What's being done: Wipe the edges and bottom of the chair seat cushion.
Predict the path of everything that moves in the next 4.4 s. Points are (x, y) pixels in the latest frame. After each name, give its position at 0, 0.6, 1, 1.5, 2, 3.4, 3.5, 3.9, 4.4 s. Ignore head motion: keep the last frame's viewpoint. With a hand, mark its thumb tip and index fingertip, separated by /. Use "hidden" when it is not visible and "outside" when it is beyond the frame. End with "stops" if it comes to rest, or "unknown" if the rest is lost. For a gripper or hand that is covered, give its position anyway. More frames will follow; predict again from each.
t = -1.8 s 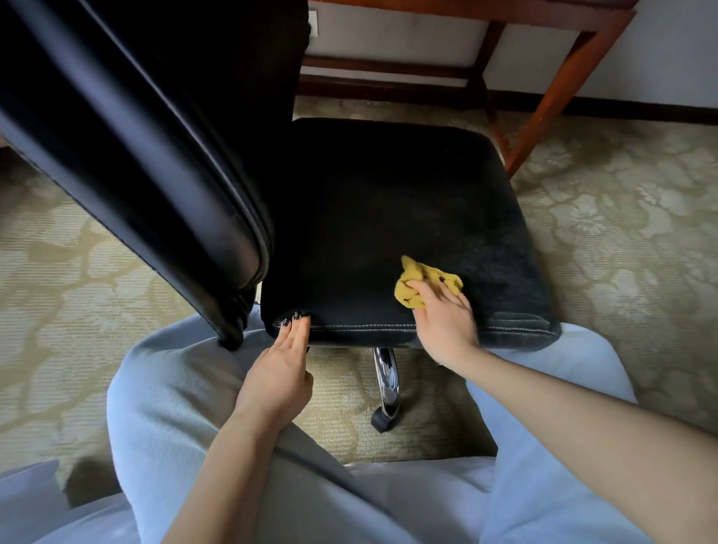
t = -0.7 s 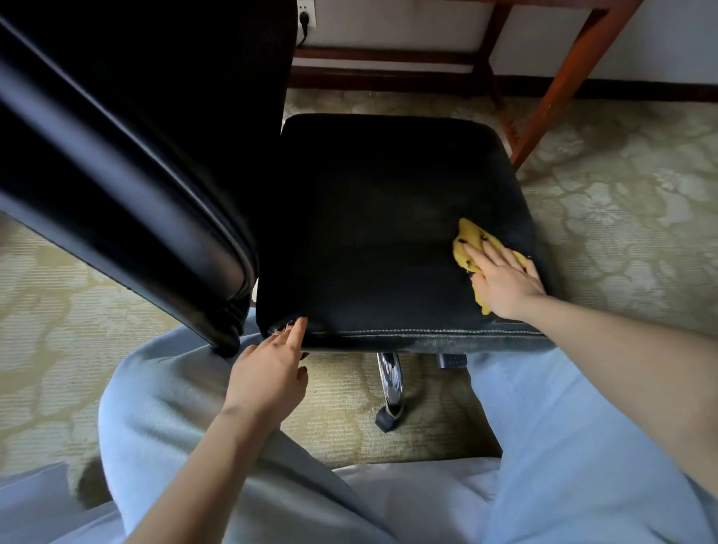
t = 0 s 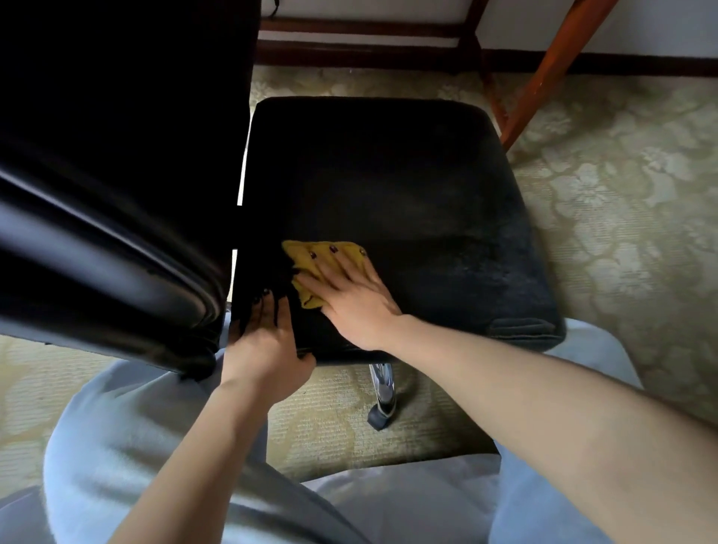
yellow cleaning cloth: (321, 265) (490, 258) (479, 262) (370, 237) (406, 175) (354, 169) (377, 167) (430, 213) (308, 239)
left hand: (313, 342)/(282, 282) (317, 350)/(282, 287) (315, 322)/(286, 307) (324, 295)/(295, 253) (332, 297)/(297, 254) (312, 294)/(302, 251) (312, 293)/(303, 251) (314, 292)/(301, 253) (303, 290)/(298, 259)
right hand: (320, 302)/(299, 268) (493, 281)/(474, 256) (472, 280)/(461, 253) (368, 266)/(349, 236) (403, 202)/(391, 172) (356, 194)/(340, 167) (377, 193)/(363, 165) (423, 241)/(411, 209) (306, 267)/(284, 246)

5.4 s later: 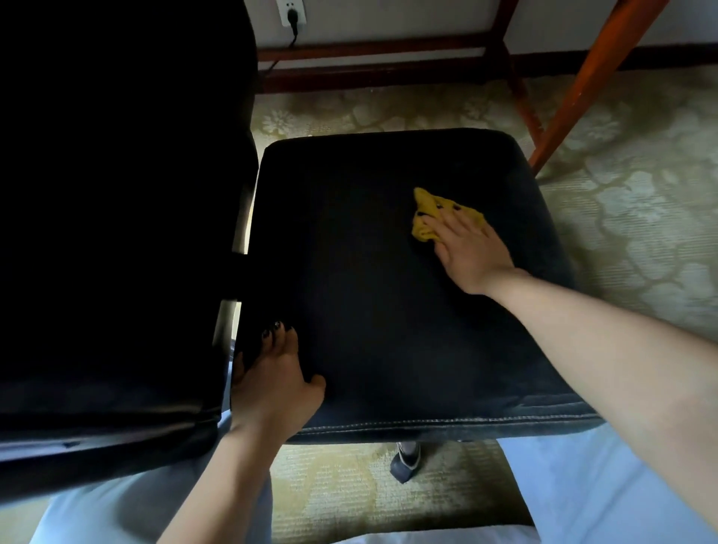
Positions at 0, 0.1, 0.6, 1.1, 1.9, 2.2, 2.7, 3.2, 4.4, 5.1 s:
yellow cleaning cloth: (441, 214) (473, 220) (521, 317) (510, 269) (518, 176) (539, 229) (544, 338) (536, 221) (579, 315) (479, 171)
black leather swivel office chair: (387, 275) (388, 273) (397, 266) (405, 259) (400, 251) (402, 255) (404, 258) (405, 253) (395, 258) (395, 252)
left hand: (315, 364)/(287, 312) (322, 362)/(289, 312) (460, 340)/(434, 282) (466, 337)/(440, 283) (467, 337)/(440, 281) (469, 339)/(439, 281) (473, 344)/(441, 283) (469, 341)/(440, 281) (478, 346)/(439, 282) (472, 342)/(441, 278)
right hand: (434, 241)/(426, 211) (465, 246)/(458, 215) (519, 356)/(499, 315) (514, 294)/(495, 263) (510, 188)/(513, 166) (534, 250)/(527, 222) (557, 372)/(525, 340) (534, 235)/(530, 208) (560, 350)/(555, 303) (473, 192)/(467, 163)

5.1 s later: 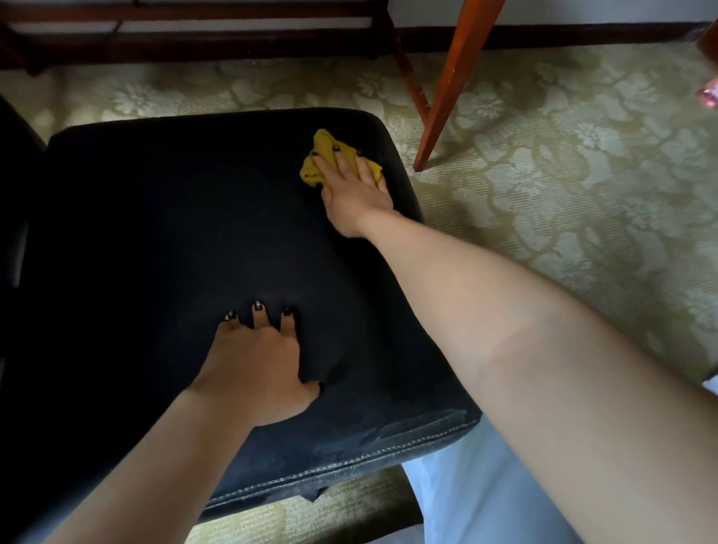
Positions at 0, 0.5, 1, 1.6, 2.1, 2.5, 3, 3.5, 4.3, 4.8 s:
yellow cleaning cloth: (333, 160) (397, 174) (430, 248) (448, 346) (391, 395) (278, 416) (455, 384) (424, 417) (346, 434) (457, 400)
black leather swivel office chair: (219, 275) (230, 275) (225, 291) (204, 326) (203, 332) (210, 330) (202, 332) (205, 334) (212, 331) (213, 326)
left hand: (323, 374)/(290, 297) (326, 375)/(286, 299) (326, 376)/(287, 301) (286, 459)/(244, 371) (218, 520)/(173, 433) (218, 536)/(174, 446) (217, 543)/(177, 443) outside/(176, 443) outside/(105, 507) outside/(114, 491)
right hand: (328, 186)/(320, 152) (395, 181)/(401, 156) (426, 256)/(431, 227) (443, 365)/(444, 323) (368, 430)/(364, 375) (271, 461)/(243, 411) (452, 409)/(452, 363) (409, 451)/(412, 398) (351, 486)/(325, 440) (456, 415)/(465, 371)

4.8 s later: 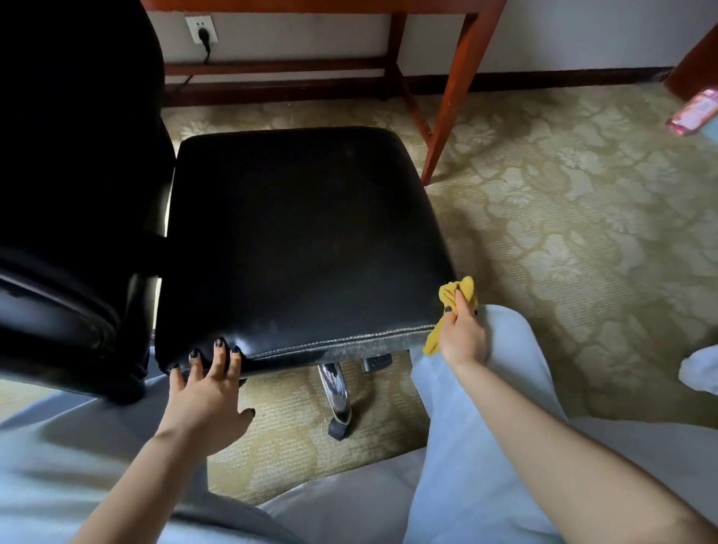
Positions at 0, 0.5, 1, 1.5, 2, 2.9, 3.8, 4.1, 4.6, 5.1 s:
yellow cleaning cloth: (452, 303) (380, 318) (287, 359) (387, 348) (332, 357) (400, 339) (251, 357) (308, 354) (411, 350) (357, 384)
black leather swivel office chair: (297, 241) (292, 243) (286, 243) (282, 242) (271, 246) (276, 249) (270, 243) (283, 239) (281, 245) (270, 253)
left hand: (257, 399)/(236, 339) (256, 405)/(230, 343) (243, 397)/(208, 343) (243, 400)/(214, 345) (242, 396)/(216, 343) (243, 398)/(215, 343) (238, 399)/(213, 347) (239, 407)/(214, 350) (233, 400)/(208, 344) (231, 390)/(210, 332)
right hand: (451, 310)/(457, 285) (370, 350)/(362, 317) (329, 380)/(305, 385) (410, 366)/(382, 362) (386, 355)/(359, 365) (449, 348)/(410, 354) (279, 370)/(258, 382) (341, 369)/(311, 374) (459, 367)/(419, 370) (401, 394)/(372, 400)

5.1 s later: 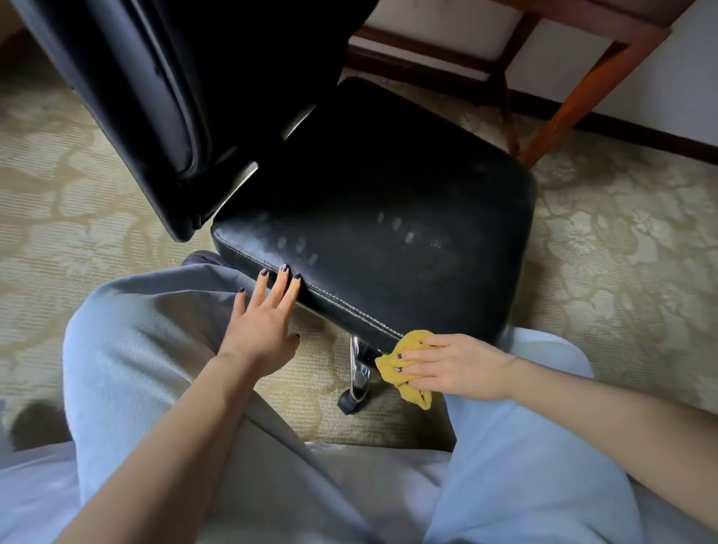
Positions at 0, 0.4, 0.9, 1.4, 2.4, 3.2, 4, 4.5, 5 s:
yellow cleaning cloth: (407, 366) (327, 320) (379, 362) (417, 347) (365, 224) (404, 287) (304, 262) (411, 362) (402, 355)
left hand: (298, 329)/(295, 268) (296, 328)/(291, 270) (304, 333)/(308, 273) (304, 321)/(303, 266) (319, 321)/(304, 265) (311, 314)/(299, 264) (292, 311)/(279, 283) (315, 333)/(314, 275) (309, 332)/(314, 276)
right hand: (448, 390)/(420, 386) (337, 333)/(344, 348) (391, 380)/(382, 388) (432, 357)/(410, 348) (375, 243)/(354, 208) (406, 318)/(393, 287) (332, 280)/(295, 272) (449, 405)/(450, 408) unknown

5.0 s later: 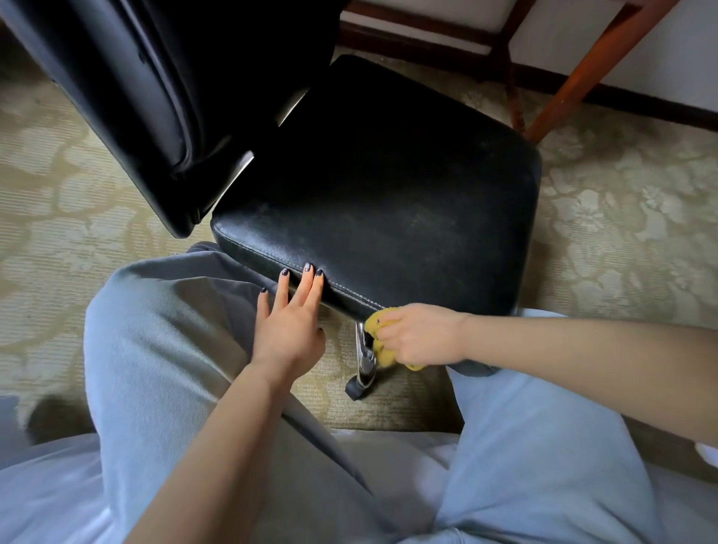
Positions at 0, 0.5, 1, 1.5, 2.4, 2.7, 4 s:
yellow cleaning cloth: (408, 341) (398, 335) (452, 365) (348, 303) (431, 389) (418, 374) (423, 376)

